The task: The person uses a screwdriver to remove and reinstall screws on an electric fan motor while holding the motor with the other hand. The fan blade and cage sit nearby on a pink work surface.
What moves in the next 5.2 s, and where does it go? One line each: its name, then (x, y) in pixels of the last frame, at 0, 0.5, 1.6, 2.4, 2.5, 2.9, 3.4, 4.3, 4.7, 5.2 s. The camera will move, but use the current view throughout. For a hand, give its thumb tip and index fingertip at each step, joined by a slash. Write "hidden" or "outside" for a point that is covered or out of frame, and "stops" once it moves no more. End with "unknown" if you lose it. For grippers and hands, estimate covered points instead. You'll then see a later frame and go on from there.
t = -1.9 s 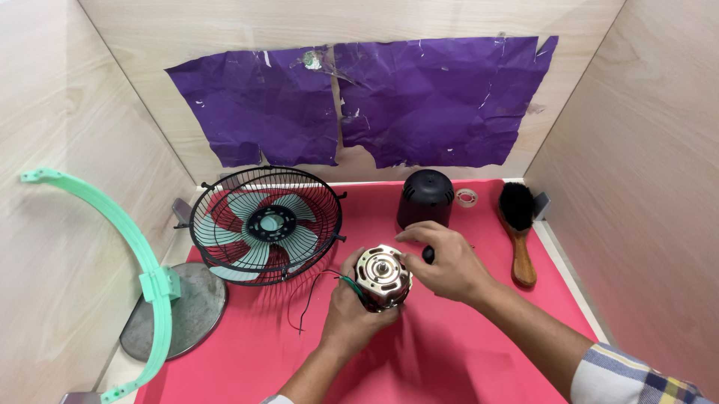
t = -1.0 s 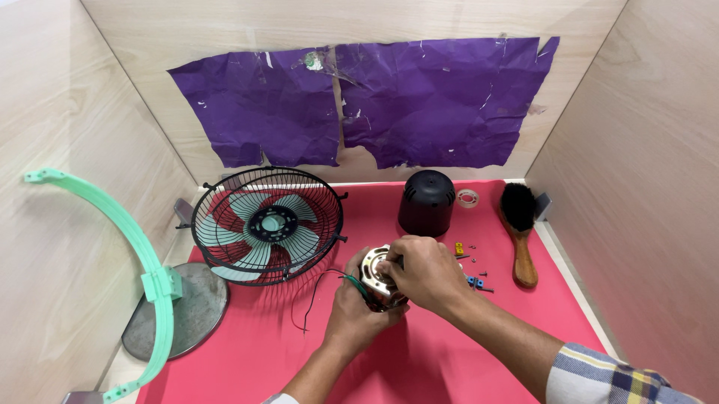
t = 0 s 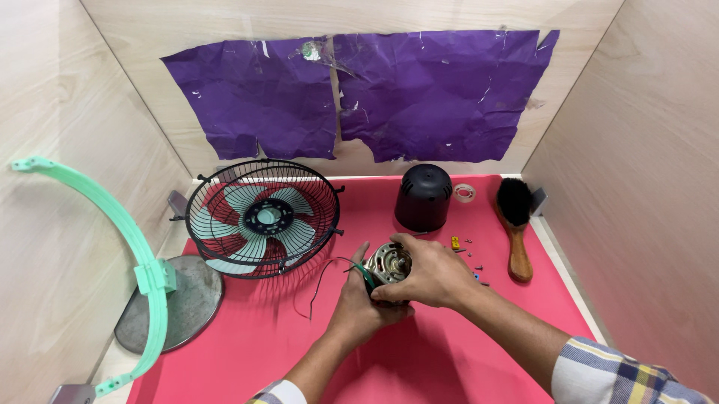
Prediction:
left hand: (412, 310)/(368, 243) (403, 302)/(384, 263) (390, 313)/(369, 274) (383, 308)/(379, 253) (382, 306)/(379, 252) (384, 304)/(380, 249) (390, 313)/(375, 258) (386, 302)/(374, 256) (385, 301)/(363, 250) (384, 305)/(362, 252)
right hand: (381, 299)/(398, 237) (379, 277)/(390, 248) (389, 273)/(391, 281) (384, 289)/(394, 269) (385, 288)/(394, 275) (391, 281)/(390, 279) (388, 282)/(393, 288) (388, 285)/(396, 292) (386, 282)/(386, 282) (384, 281)/(385, 282)

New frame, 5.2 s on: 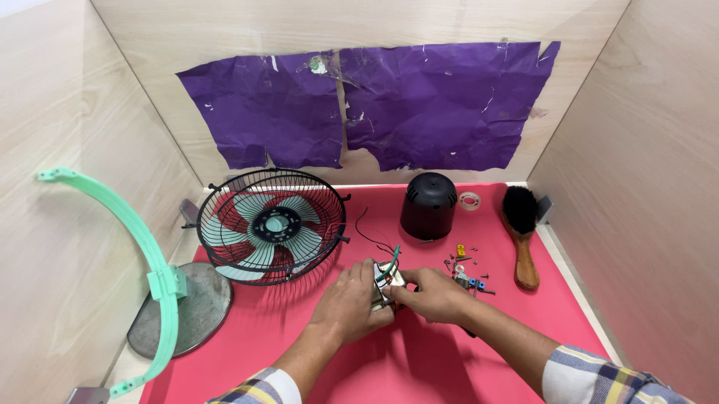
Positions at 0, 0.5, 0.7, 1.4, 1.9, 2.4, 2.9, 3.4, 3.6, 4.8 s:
black-handled screwdriver: (471, 333) (501, 339) (509, 346) (501, 331) (486, 256) (476, 267) (453, 293) (459, 334) (453, 331) (449, 315)
left hand: (388, 312)/(366, 260) (381, 333)/(370, 252) (370, 336)/(372, 260) (390, 313)/(370, 259) (408, 311)/(362, 274) (402, 286)/(398, 267) (397, 254)/(392, 252) (405, 304)/(386, 264) stops
right hand: (388, 289)/(390, 290) (422, 284)/(432, 267) (428, 312)/(425, 281) (416, 292)/(420, 271) (519, 197)/(509, 193) (537, 242)/(528, 242) (479, 300)/(479, 318) (474, 349)/(483, 368) (468, 349)/(475, 361) (469, 339)/(467, 332)

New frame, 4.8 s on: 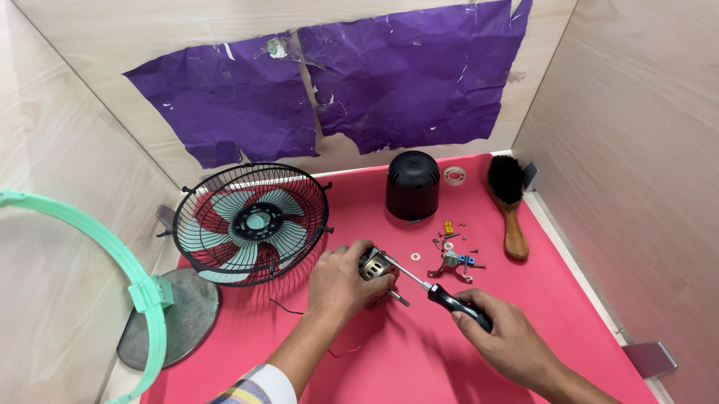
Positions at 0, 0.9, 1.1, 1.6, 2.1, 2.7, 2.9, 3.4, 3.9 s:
right hand: (457, 315)/(456, 308) (458, 315)/(460, 326) (447, 328)/(443, 316) (458, 318)/(459, 325) (460, 311)/(467, 308) (453, 311)/(459, 292) (460, 318)/(465, 312) (468, 319)/(458, 294) (471, 308)/(462, 286)

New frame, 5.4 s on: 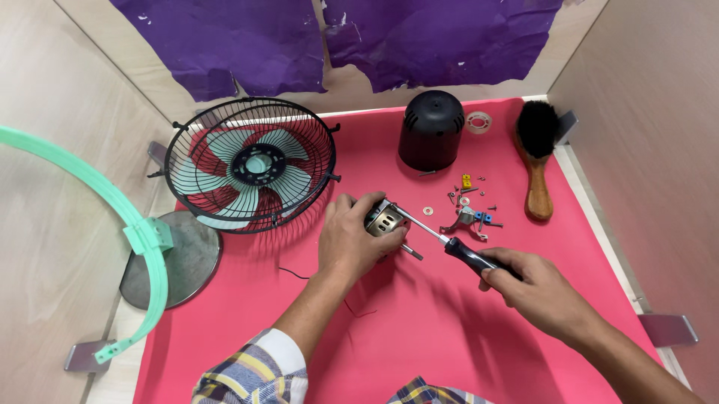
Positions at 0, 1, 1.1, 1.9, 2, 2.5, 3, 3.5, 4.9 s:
metal fan motor with wires: (384, 222) (371, 241) stops
black-handled screwdriver: (454, 246) (438, 259) stops
left hand: (402, 237)/(380, 197) (392, 253)/(366, 219) stops
right hand: (483, 269)/(482, 271) (464, 281)/(469, 270) (472, 288)/(469, 266) (463, 295)/(459, 255) (460, 294)/(467, 255) (467, 286)/(470, 249) (465, 292)/(473, 254) (460, 297)/(469, 266) (464, 296)/(462, 263)

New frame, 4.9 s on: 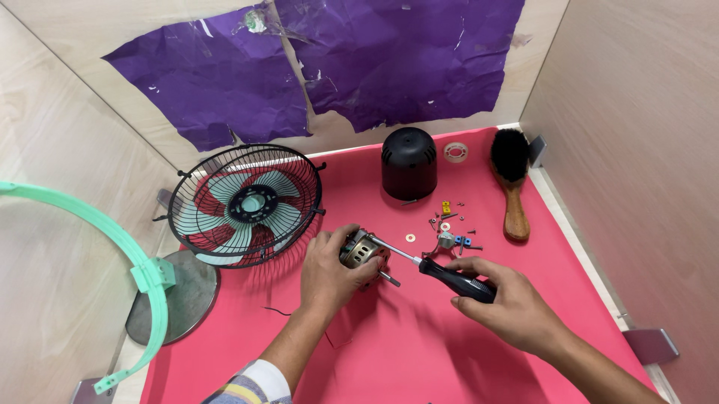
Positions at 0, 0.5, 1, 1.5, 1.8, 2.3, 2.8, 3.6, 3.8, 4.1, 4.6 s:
right hand: (452, 300)/(450, 269) (451, 303)/(449, 266) (451, 304)/(453, 269) (456, 301)/(449, 262) (457, 295)/(460, 288) (453, 300)/(460, 287) (452, 300)/(463, 284) (456, 292)/(453, 260) (448, 292)/(462, 264) (457, 297)/(450, 261) (459, 303)/(454, 270)

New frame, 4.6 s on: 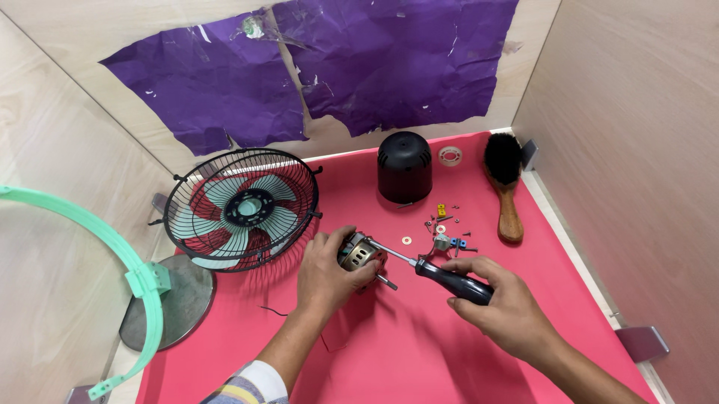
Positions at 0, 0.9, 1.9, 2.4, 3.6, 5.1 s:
right hand: (455, 305)/(449, 273) (448, 307)/(448, 283) (460, 299)/(455, 273) (451, 306)/(450, 278) (448, 297)/(450, 263) (440, 295)/(441, 260)

